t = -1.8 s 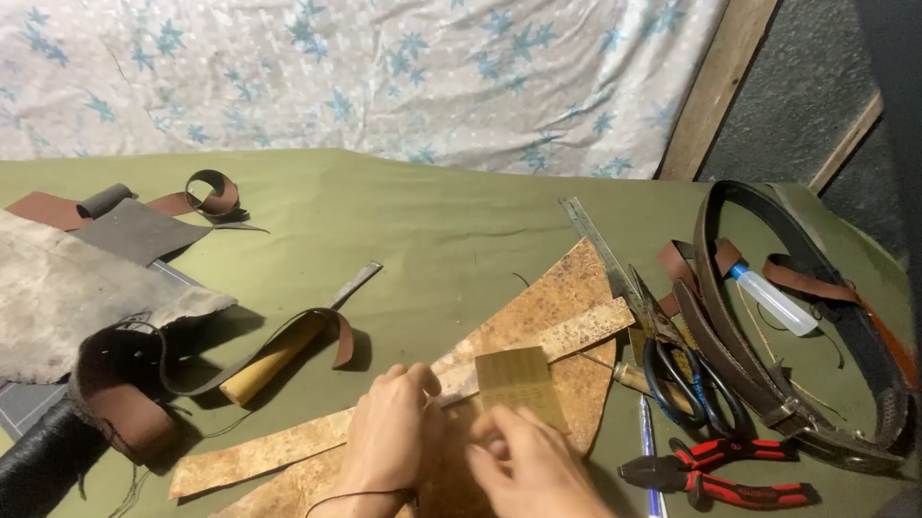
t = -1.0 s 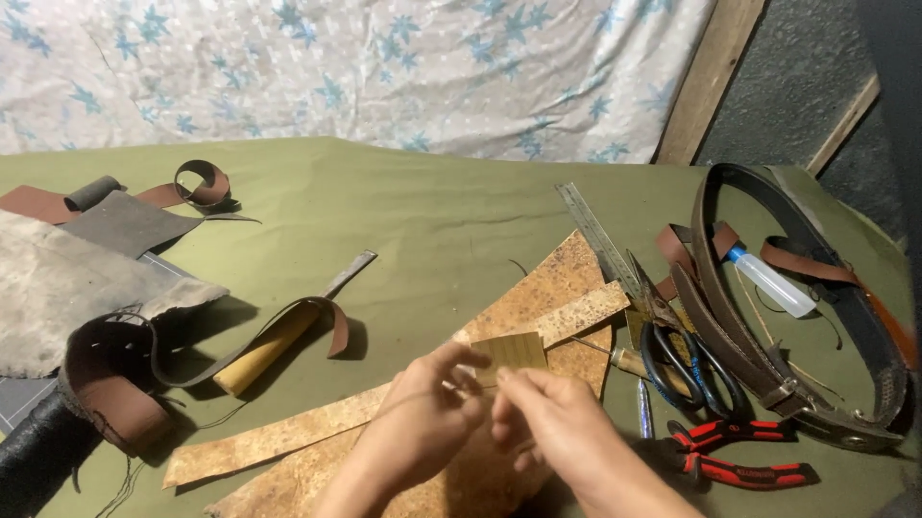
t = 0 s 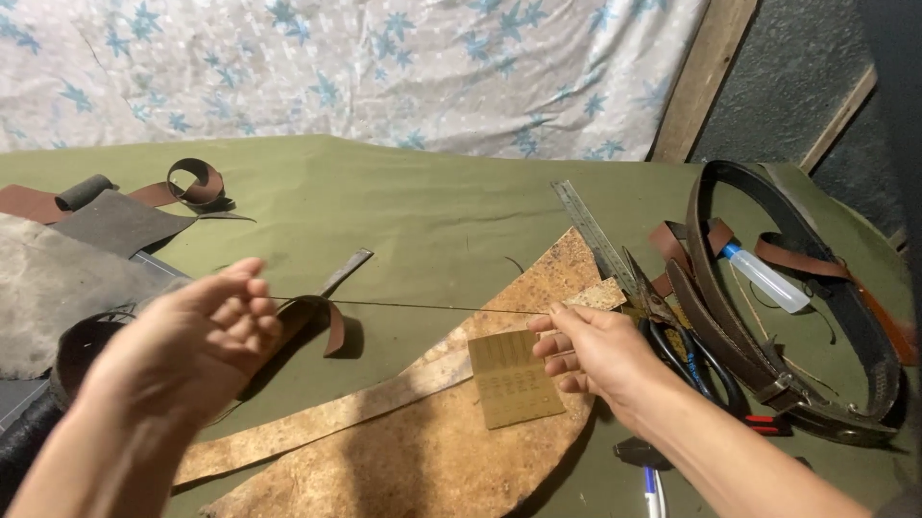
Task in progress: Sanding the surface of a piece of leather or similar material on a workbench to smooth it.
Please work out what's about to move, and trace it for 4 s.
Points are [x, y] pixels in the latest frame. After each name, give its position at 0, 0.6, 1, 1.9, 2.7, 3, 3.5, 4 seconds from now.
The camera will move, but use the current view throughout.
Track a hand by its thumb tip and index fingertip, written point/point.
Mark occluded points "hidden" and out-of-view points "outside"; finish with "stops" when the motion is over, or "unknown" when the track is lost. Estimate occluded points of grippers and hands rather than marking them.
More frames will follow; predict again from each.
brown sandpaper square: [514, 378] [514, 378] [514, 378] [490, 376] [500, 369] [495, 367] [506, 381] [506, 381]
long mottled tan leather strip: [411, 384] [411, 384] [411, 384] [411, 384] [383, 394] [380, 394] [372, 402] [416, 356]
length of black thread: [396, 305] [373, 363] [458, 325] [271, 390] stops
left hand: [244, 279]/[254, 268] [215, 284]/[137, 242] [450, 351]/[448, 357] [257, 304]/[233, 269] [458, 383]/[462, 384] [458, 383]/[467, 383] [466, 399]/[440, 375] [417, 371]/[401, 372]
right hand: [553, 315]/[532, 332] [528, 307]/[506, 327] [480, 315]/[458, 340] [498, 389]/[493, 378] [530, 415]/[493, 346] [516, 392]/[497, 390] [600, 336]/[588, 308] [603, 377]/[597, 324]

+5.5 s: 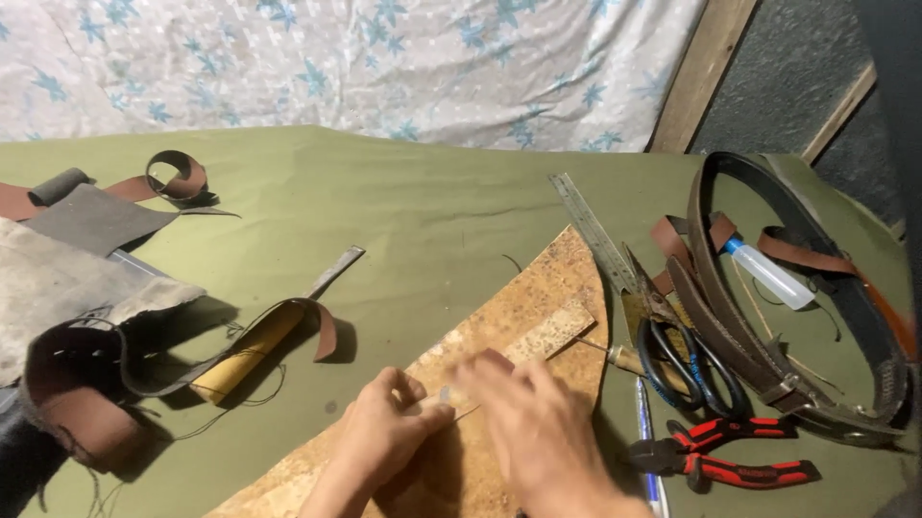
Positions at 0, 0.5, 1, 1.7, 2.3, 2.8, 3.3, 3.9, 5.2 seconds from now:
brown sandpaper square: hidden [471, 404] [527, 374] [459, 385] [460, 388] [515, 346] [516, 339] [528, 345] [489, 373]
long mottled tan leather strip: [439, 399] [436, 401] [445, 397] [422, 410] [424, 411] [443, 404] [440, 398] [438, 407] [438, 411]
left hand: [445, 412]/[419, 406] [435, 407]/[418, 408] [448, 408]/[419, 408] [430, 424]/[420, 404] [429, 423]/[419, 407] [432, 424]/[419, 410] [437, 410]/[421, 405] [446, 435]/[416, 407] [446, 440]/[416, 413]
right hand: [493, 416]/[449, 369] [462, 433]/[478, 350] [485, 409]/[499, 353] [445, 443]/[448, 378] [456, 449]/[447, 388] [542, 417]/[490, 342] [499, 395]/[477, 344] [504, 402]/[492, 343] [465, 489]/[461, 365]

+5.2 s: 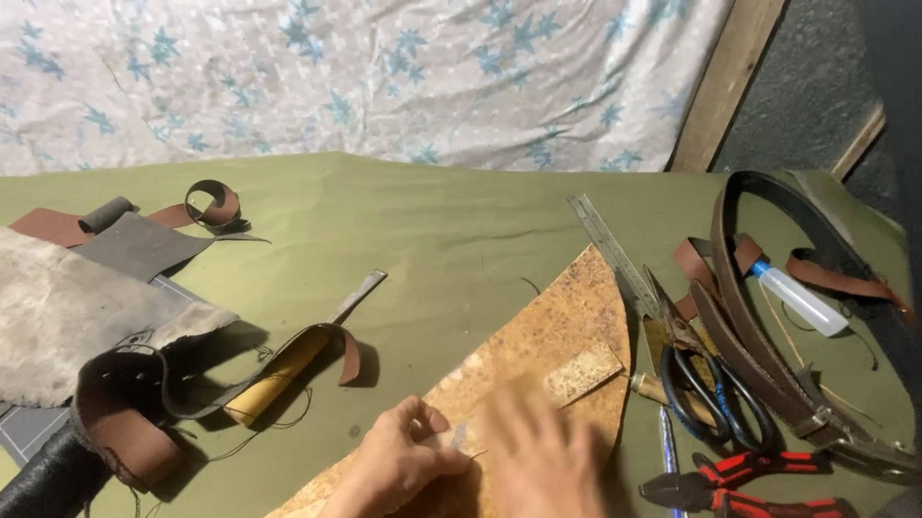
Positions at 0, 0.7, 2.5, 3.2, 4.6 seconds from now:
brown sandpaper square: [511, 400] [489, 411] [568, 399] [554, 407] [588, 395]
long mottled tan leather strip: [461, 435] [443, 440] [480, 422] [485, 416] hidden
left hand: [468, 464]/[439, 436] [471, 456]/[441, 436] [475, 449]/[445, 432] [509, 450]/[435, 358] unknown
right hand: [488, 514]/[483, 391] [470, 480]/[455, 422] [557, 460]/[557, 391] [549, 462]/[550, 392] [538, 475]/[541, 394]

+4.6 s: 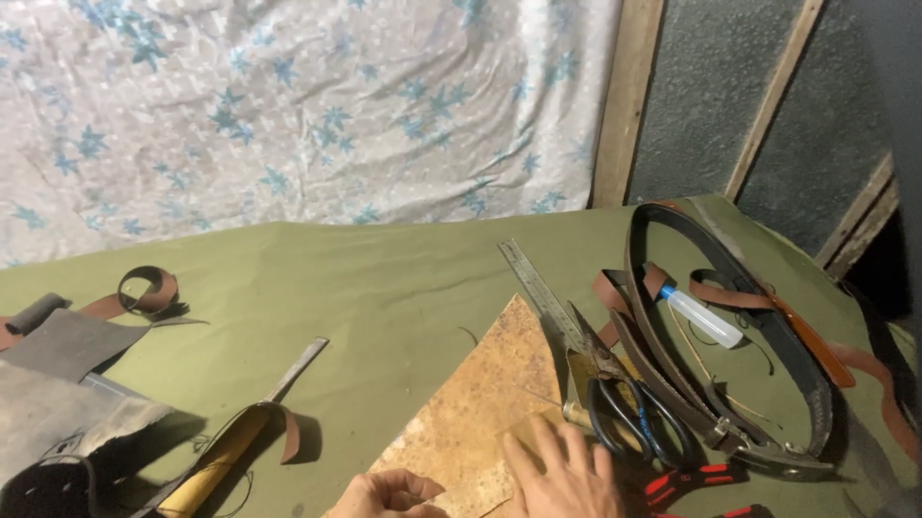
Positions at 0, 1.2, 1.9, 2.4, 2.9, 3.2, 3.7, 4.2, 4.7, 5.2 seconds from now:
brown sandpaper square: [534, 436] [496, 471] [481, 475] [500, 457] [525, 440] [521, 443] [484, 451] [473, 460] [515, 406] [486, 422]
long mottled tan leather strip: hidden [450, 507] [443, 502] [449, 501] [458, 499] [457, 498] [450, 497] [438, 493] [452, 453] [447, 460]
right hand: outside/[490, 442] outside/[474, 469] outside/[456, 480] outside/[476, 461] outside/[495, 451] outside/[494, 451] outside/[464, 460] outside/[459, 463] [564, 478]/[491, 413] [535, 482]/[465, 429]

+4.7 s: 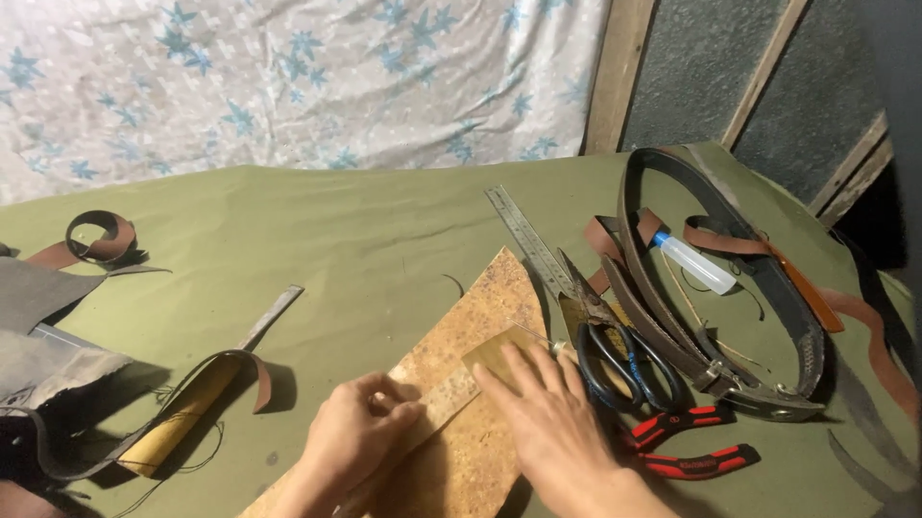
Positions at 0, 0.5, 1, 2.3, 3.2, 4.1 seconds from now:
brown sandpaper square: [501, 357] [471, 373] [506, 355] [504, 348] [478, 364] [498, 350]
left hand: [425, 413]/[410, 414] [441, 433]/[428, 405] [442, 435]/[430, 406] [439, 431]/[426, 402] [424, 420]/[414, 424] [422, 418]/[405, 426]
right hand: [550, 427]/[476, 365] [520, 432]/[449, 380] [527, 429]/[468, 368] [533, 416]/[467, 363] [513, 423]/[452, 373] [527, 418]/[472, 363]

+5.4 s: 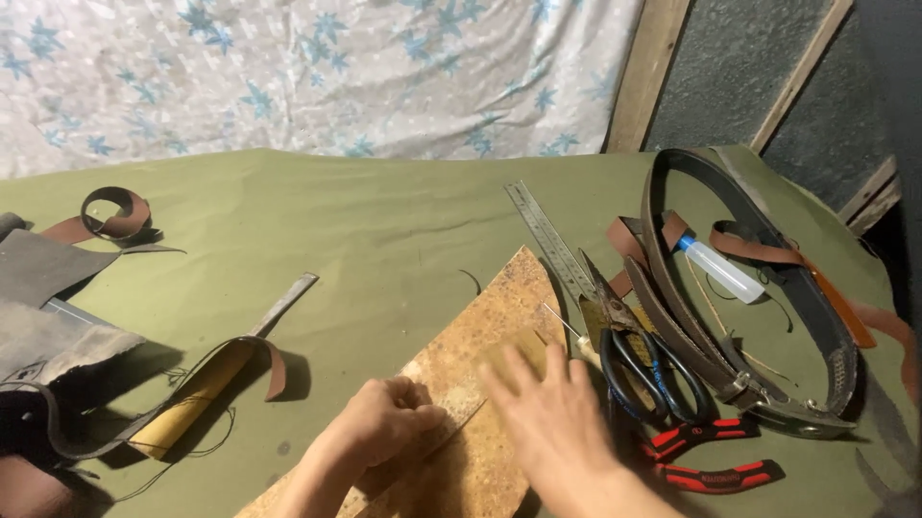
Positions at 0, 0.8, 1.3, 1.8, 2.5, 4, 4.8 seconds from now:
brown sandpaper square: [513, 357] [488, 370] [495, 363] [490, 378] [532, 353] [527, 339] [497, 355]
long mottled tan leather strip: [455, 404] [447, 419] [453, 411] [431, 422] [477, 391] [471, 387] [461, 396]
left hand: [442, 414]/[421, 419] [439, 414]/[422, 420] [440, 413]/[424, 421] [416, 478]/[419, 418] [474, 427]/[467, 387] [473, 420]/[462, 378] [472, 412]/[462, 381]
right hand: [550, 420]/[486, 358] [510, 432]/[454, 384] [530, 424]/[465, 380] [537, 428]/[466, 383] [551, 419]/[499, 356] [547, 401]/[482, 357] [528, 413]/[476, 358]

